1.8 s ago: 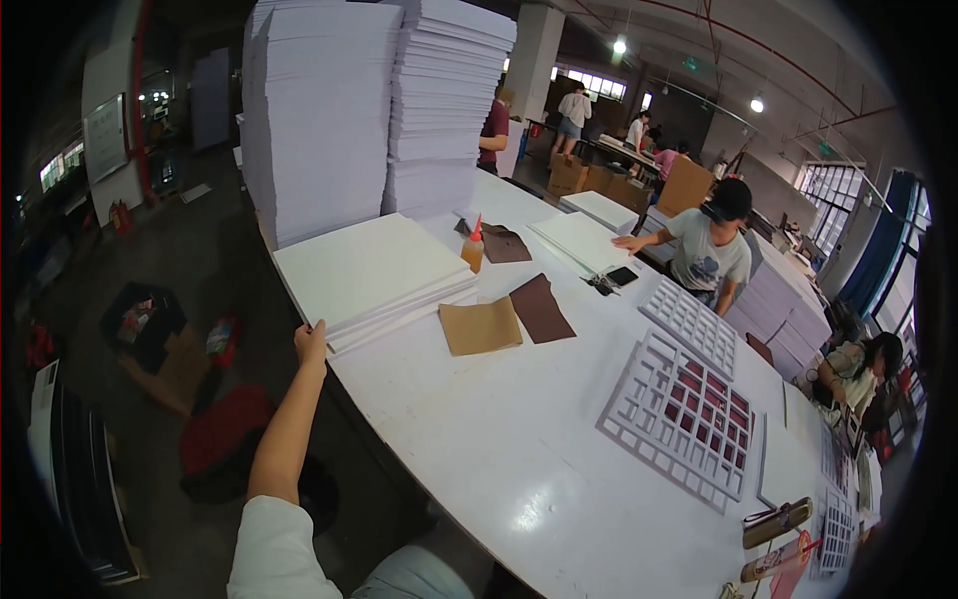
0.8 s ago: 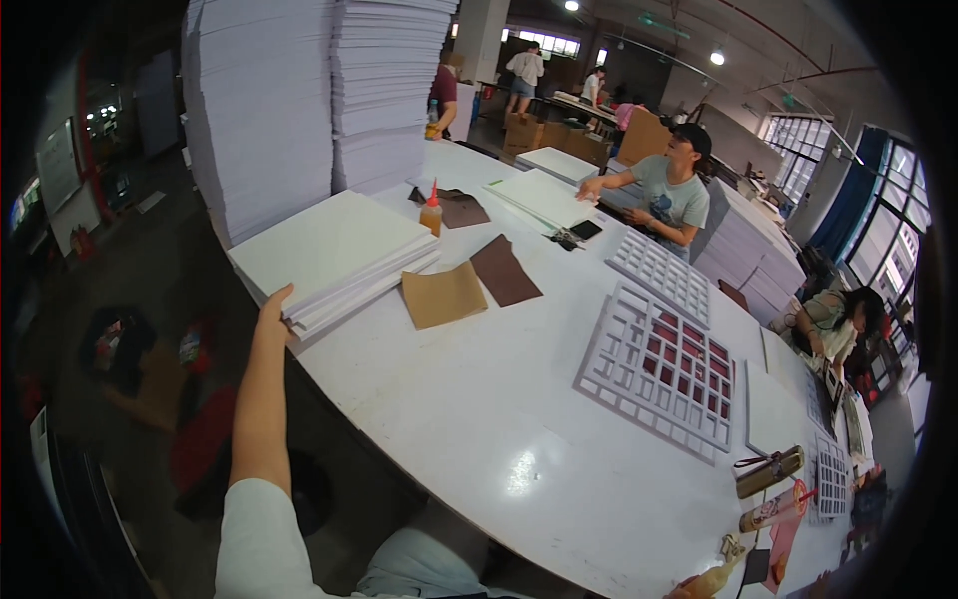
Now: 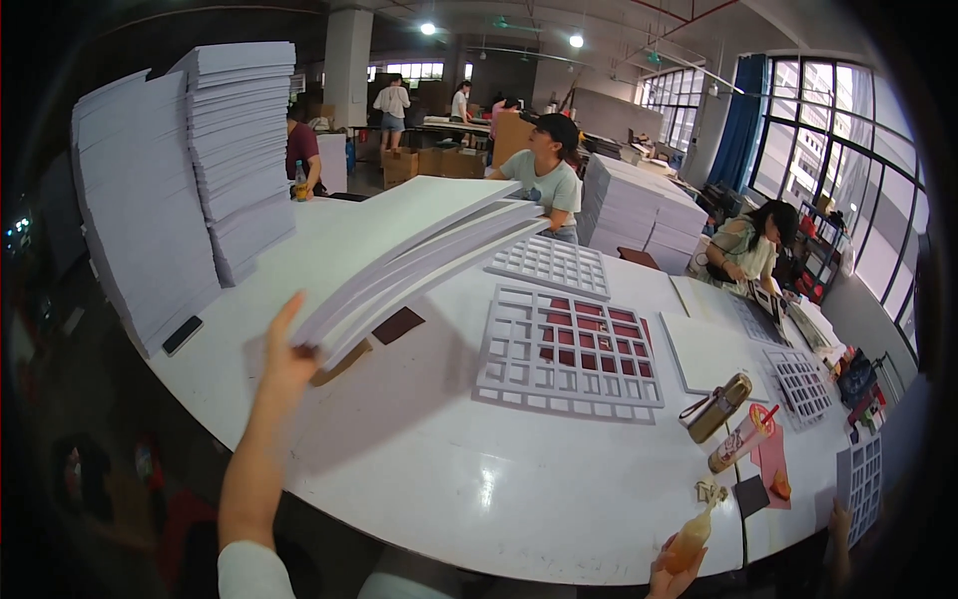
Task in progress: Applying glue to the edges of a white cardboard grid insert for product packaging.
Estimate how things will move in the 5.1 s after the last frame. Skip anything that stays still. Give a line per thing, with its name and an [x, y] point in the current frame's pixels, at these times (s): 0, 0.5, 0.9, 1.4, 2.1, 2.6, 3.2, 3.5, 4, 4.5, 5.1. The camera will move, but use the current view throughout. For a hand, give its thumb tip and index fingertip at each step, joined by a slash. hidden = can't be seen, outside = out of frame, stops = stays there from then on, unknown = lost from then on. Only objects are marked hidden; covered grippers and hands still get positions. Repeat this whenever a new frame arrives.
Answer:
stack of white cardboard sheets: [407, 249] [414, 238] [387, 248] [388, 261] stops
glue bottle with pale yellow nozzle: [689, 541] hidden hidden hidden [554, 442] [459, 454] [448, 491] [393, 489] [353, 432] [361, 422] [363, 434]
left hand: [299, 296]/[304, 301] [405, 252]/[396, 264] [396, 261]/[389, 277] [403, 371]/[394, 364] [319, 445]/[301, 433] [333, 463]/[324, 446] [336, 479]/[334, 463] [271, 431]/[264, 409] [93, 185]/[74, 193] [81, 190]/[77, 197] [61, 180]/[78, 184]
right hand: [705, 550]/[696, 532] [704, 558]/[697, 542] [711, 562]/[703, 543] [716, 555]/[710, 538] [580, 445]/[549, 431] [477, 449]/[442, 449] [475, 485]/[451, 482] [423, 488]/[398, 488] [387, 450]/[377, 454] [396, 432]/[375, 429] [390, 435]/[367, 434]

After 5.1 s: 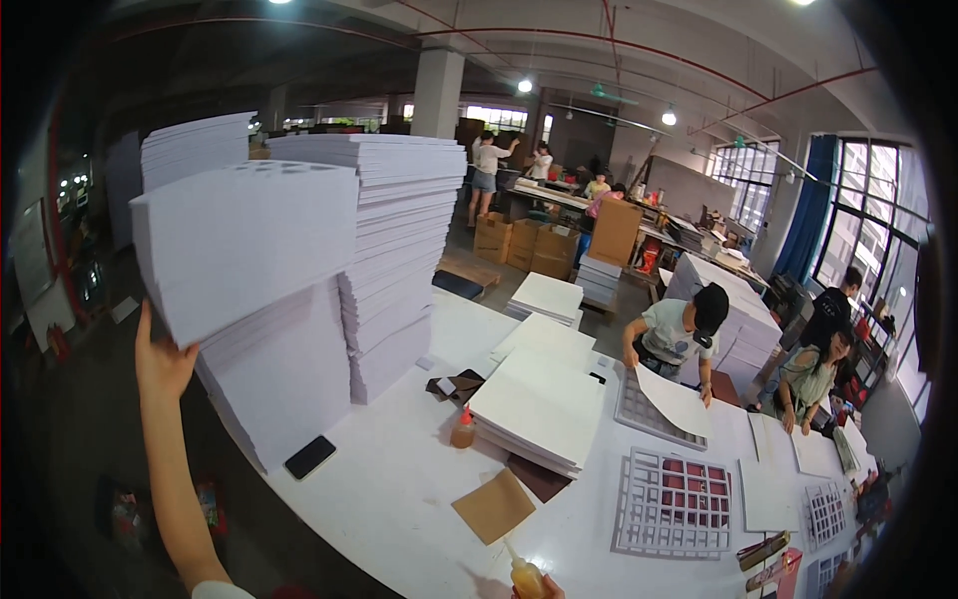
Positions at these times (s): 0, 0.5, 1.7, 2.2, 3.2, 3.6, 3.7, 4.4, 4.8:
glue bottle with pale yellow nozzle: [527, 578] [527, 577] [425, 528] stops
left hand: [144, 302]/[173, 301] [388, 532]/[389, 526] outside outside outside outside outside outside outside
right hand: [547, 577]/[530, 578] [545, 574]/[522, 573] outside [626, 504]/[642, 435] outside outside outside unknown

